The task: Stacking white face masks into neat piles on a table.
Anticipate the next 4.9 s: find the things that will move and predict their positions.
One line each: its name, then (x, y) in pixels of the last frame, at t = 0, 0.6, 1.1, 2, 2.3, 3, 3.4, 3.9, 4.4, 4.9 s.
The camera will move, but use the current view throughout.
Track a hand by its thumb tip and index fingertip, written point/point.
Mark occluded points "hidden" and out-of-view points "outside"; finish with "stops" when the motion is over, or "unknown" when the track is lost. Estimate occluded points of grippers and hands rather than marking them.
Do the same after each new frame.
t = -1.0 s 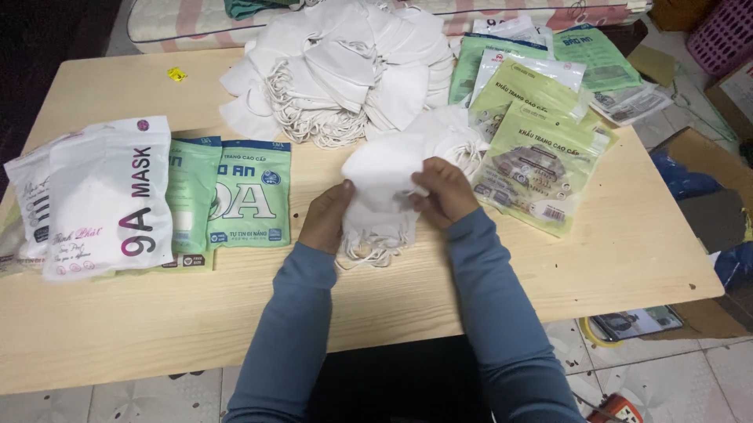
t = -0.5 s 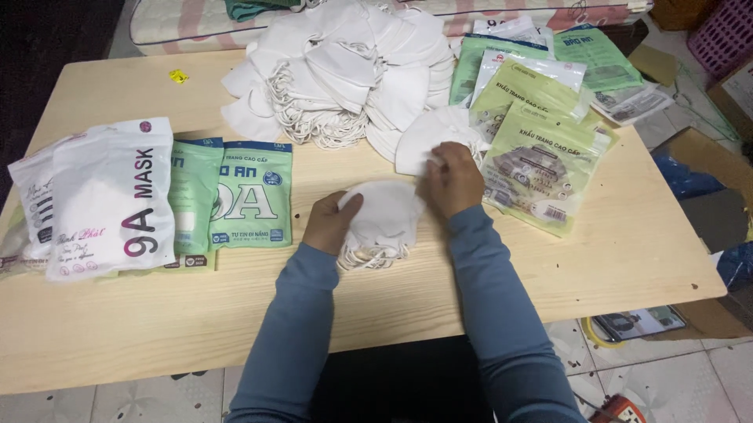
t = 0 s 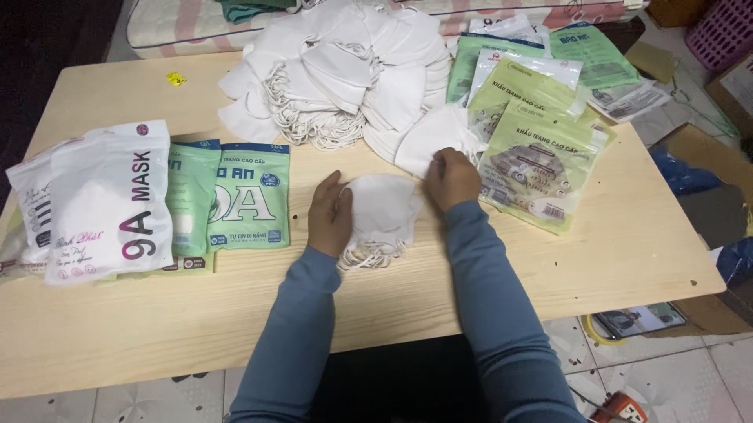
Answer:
white folded face mask: (428, 140) (362, 195) (362, 194) (367, 201) hidden hidden hidden hidden hidden hidden
white folded face mask: hidden (437, 143) (437, 143) (402, 167) (374, 189) (370, 205) stops
white folded face mask: hidden hidden hidden (442, 141) (442, 141) (440, 139) (436, 145) (414, 160) (405, 186) (399, 184)
white folded face mask: hidden hidden hidden hidden hidden hidden hidden (461, 162) (438, 160) (461, 164)
left hand: (346, 192)/(348, 186) (327, 186)/(341, 176) (337, 188)/(343, 179) (337, 186)/(347, 173) (338, 186)/(348, 173) (343, 192)/(347, 177) (346, 191)/(350, 178) (345, 190)/(351, 179) (344, 191)/(350, 178) (350, 193)/(356, 178)
right hand: (436, 163)/(438, 157) (379, 202)/(380, 192) (379, 195)/(379, 190) (397, 192)/(402, 197) (356, 226)/(364, 217) (440, 165)/(444, 156) (440, 168)/(437, 164) (423, 173)/(415, 178) (469, 159)/(444, 154) (397, 200)/(411, 151)

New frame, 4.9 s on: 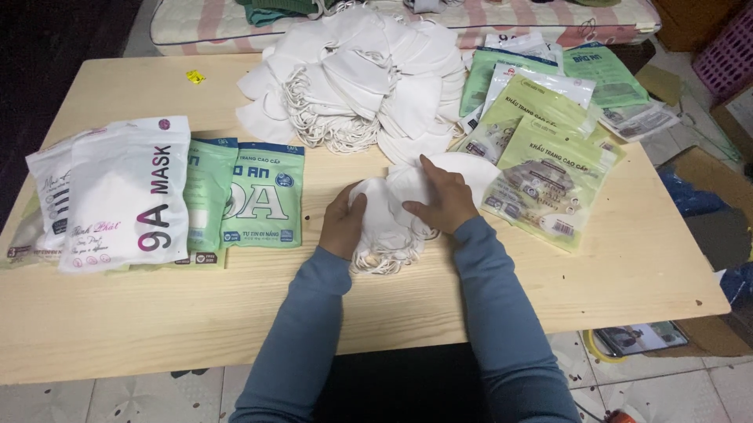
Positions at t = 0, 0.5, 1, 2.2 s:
white folded face mask: (409, 188) (419, 189) (419, 189) (363, 187)
left hand: (361, 194)/(367, 180) (362, 194)/(367, 181) (357, 193)/(361, 181) (335, 181)/(338, 169)
right hand: (406, 204)/(422, 156) (440, 184)/(447, 167) (425, 183)/(428, 163) (426, 192)/(445, 156)

